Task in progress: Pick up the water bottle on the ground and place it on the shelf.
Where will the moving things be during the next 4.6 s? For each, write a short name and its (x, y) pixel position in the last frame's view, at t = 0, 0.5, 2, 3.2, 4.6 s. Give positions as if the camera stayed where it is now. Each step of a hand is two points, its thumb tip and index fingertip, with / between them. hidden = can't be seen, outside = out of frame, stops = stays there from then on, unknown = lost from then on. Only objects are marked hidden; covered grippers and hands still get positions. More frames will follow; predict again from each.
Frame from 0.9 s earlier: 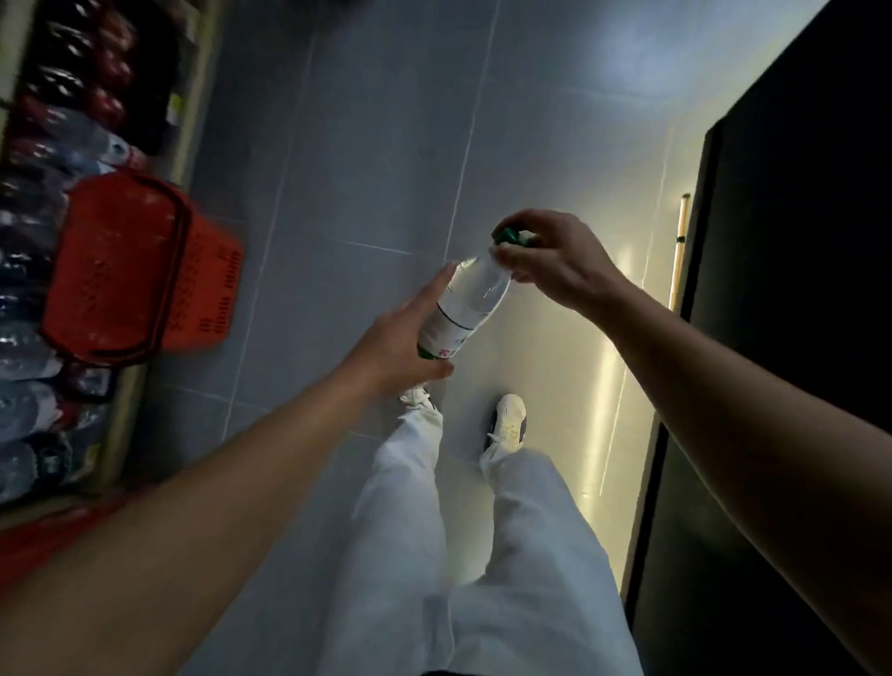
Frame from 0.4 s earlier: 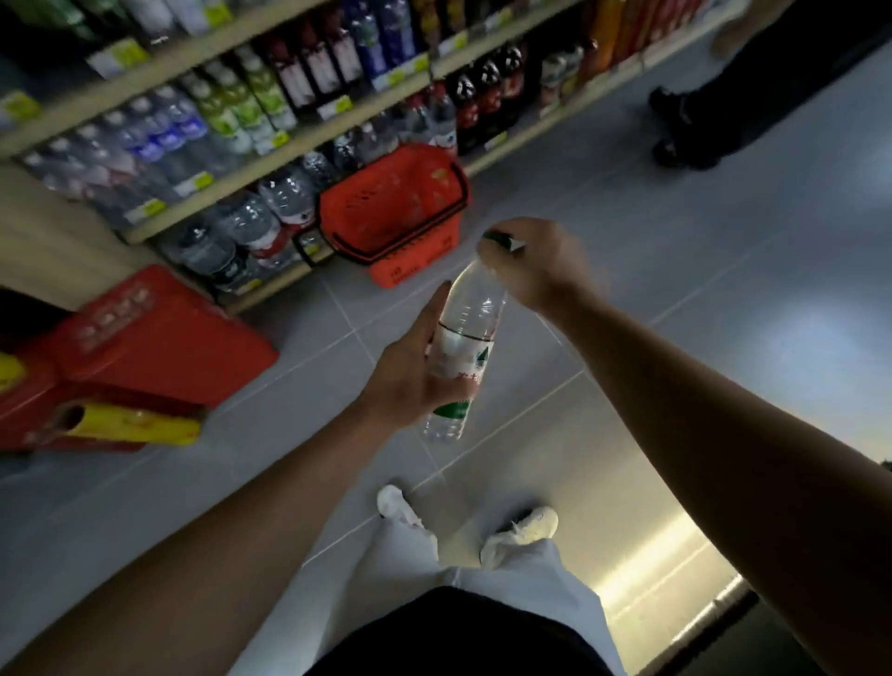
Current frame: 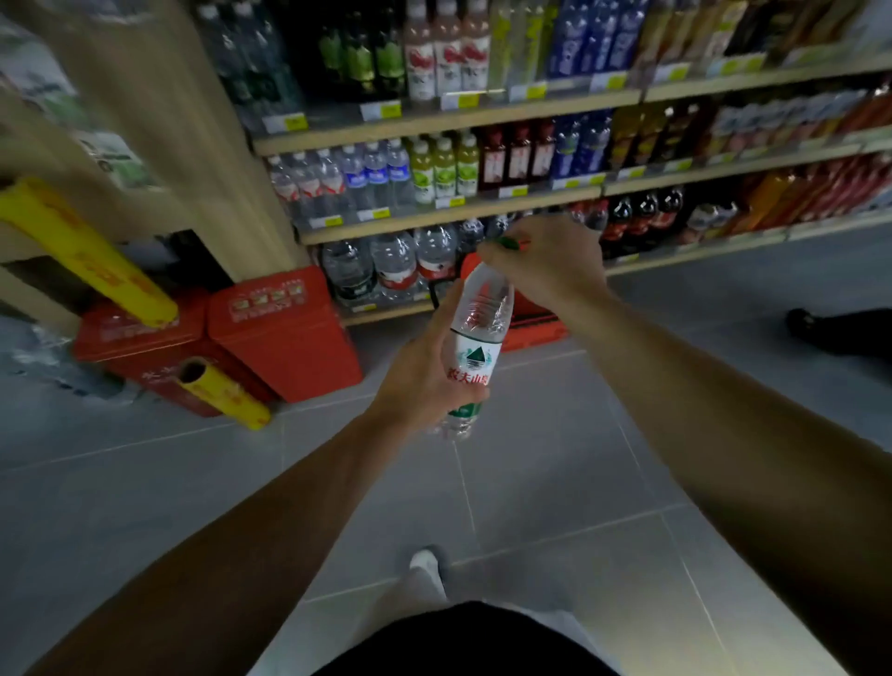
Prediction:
clear water bottle with green cap: (478, 339) (339, 119) outside outside outside
left hand: (491, 392)/(461, 273) (368, 167)/(301, 58) outside outside outside
right hand: (481, 240)/(504, 261) (377, 66)/outside outside outside outside

